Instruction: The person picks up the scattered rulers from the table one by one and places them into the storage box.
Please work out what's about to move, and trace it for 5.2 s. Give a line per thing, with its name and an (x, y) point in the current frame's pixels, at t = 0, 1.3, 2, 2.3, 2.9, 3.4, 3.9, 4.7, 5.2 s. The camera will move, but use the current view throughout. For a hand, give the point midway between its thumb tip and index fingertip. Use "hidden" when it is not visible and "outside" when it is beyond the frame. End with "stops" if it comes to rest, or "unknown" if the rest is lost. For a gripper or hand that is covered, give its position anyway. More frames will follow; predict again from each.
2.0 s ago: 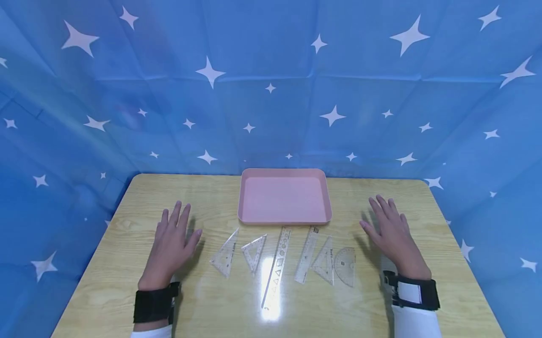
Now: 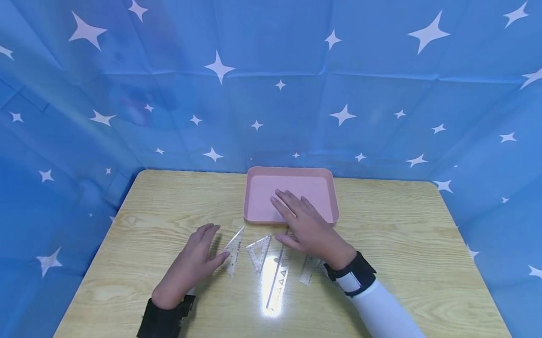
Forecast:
clear elongated 30-60 set square: (233, 250) (230, 253) (225, 250) (226, 250) (226, 249) (224, 249) (221, 239) stops
left hand: (223, 238) (228, 259) (218, 260) (216, 255) (217, 261) (217, 261) (215, 246) stops
right hand: (273, 216) (233, 242) (235, 245) (236, 246) (236, 246) (235, 245) (237, 246) (239, 245) (225, 235)

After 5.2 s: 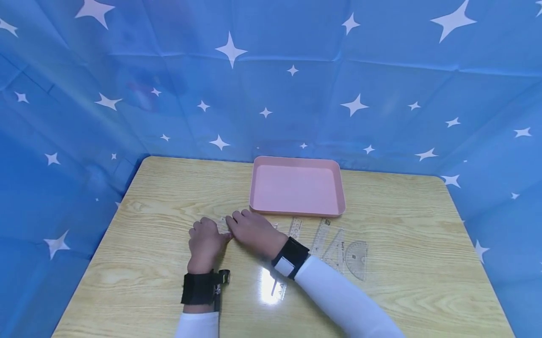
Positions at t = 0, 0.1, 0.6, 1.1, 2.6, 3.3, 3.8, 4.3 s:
clear elongated 30-60 set square: (224, 228) (222, 228) (223, 230) (222, 232) (229, 227) (248, 228) (262, 223) (271, 204)
left hand: (222, 232) (222, 231) (222, 231) (220, 231) (225, 222) (243, 222) (255, 220) (262, 203)
right hand: (230, 224) (228, 222) (228, 220) (228, 223) (236, 228) (262, 229) (278, 220) (287, 203)

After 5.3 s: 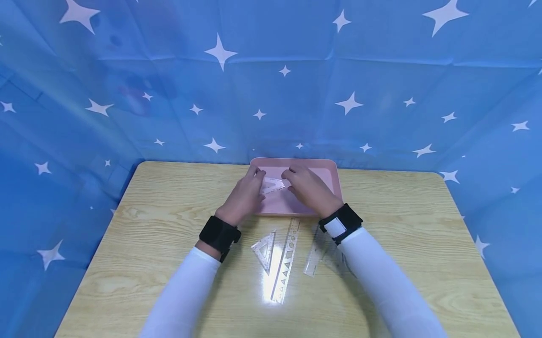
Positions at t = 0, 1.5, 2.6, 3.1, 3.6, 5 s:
left hand: (263, 184) (266, 184) (265, 180) (274, 178) (275, 185) (265, 229)
right hand: (285, 183) (285, 174) (290, 178) (296, 178) (297, 180) (296, 214)

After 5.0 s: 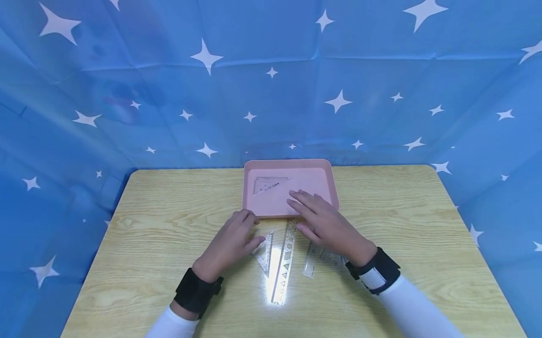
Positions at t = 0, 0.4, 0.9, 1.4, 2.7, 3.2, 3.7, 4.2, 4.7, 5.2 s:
left hand: (260, 230) (262, 242) (264, 247) (264, 248) (260, 249) (260, 249) (261, 250) (262, 248) (261, 240) (260, 235)
right hand: (290, 214) (277, 236) (266, 245) (267, 250) (267, 248) (267, 248) (267, 246) (265, 238) (266, 234) (270, 235)

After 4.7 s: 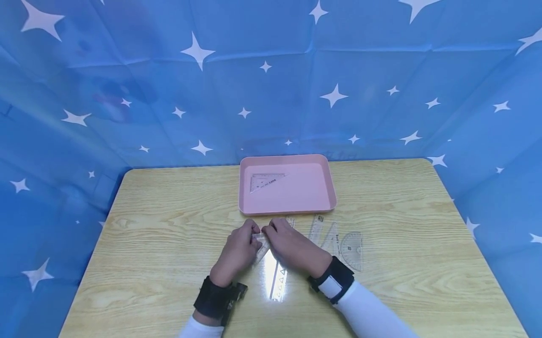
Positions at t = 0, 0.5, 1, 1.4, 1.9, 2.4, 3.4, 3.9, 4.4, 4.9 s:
small clear 45-degree set square: (261, 245) (261, 242) (264, 234) (266, 231) (267, 225) (268, 204) (270, 185) (270, 180) stops
left hand: (258, 238) (258, 233) (261, 232) (260, 229) (263, 217) (263, 200) (264, 186) (263, 182) stops
right hand: (264, 232) (267, 233) (271, 232) (272, 230) (273, 220) (273, 202) (273, 184) (276, 179) (291, 184) (307, 196)

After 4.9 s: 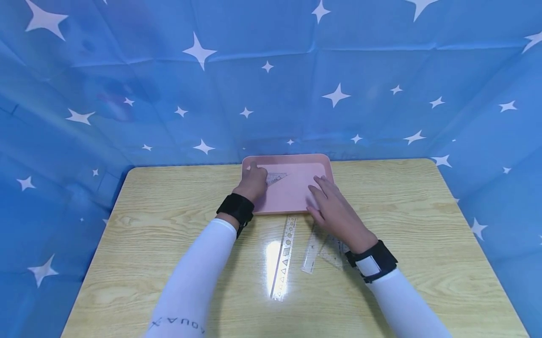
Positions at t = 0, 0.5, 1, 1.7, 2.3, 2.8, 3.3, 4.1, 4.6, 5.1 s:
long clear stencil ruler: (284, 258) (284, 258) (284, 258) (284, 258) (284, 258) (284, 258) (285, 260) (284, 254) (282, 242) (279, 240)
left hand: (263, 180) (261, 181) (265, 175) (279, 201) (283, 249) (285, 273) (283, 275) (275, 262) (275, 248) (261, 246)
right hand: (308, 196) (325, 207) (333, 212) (319, 221) (303, 230) (295, 231) (291, 235) (299, 236) stops

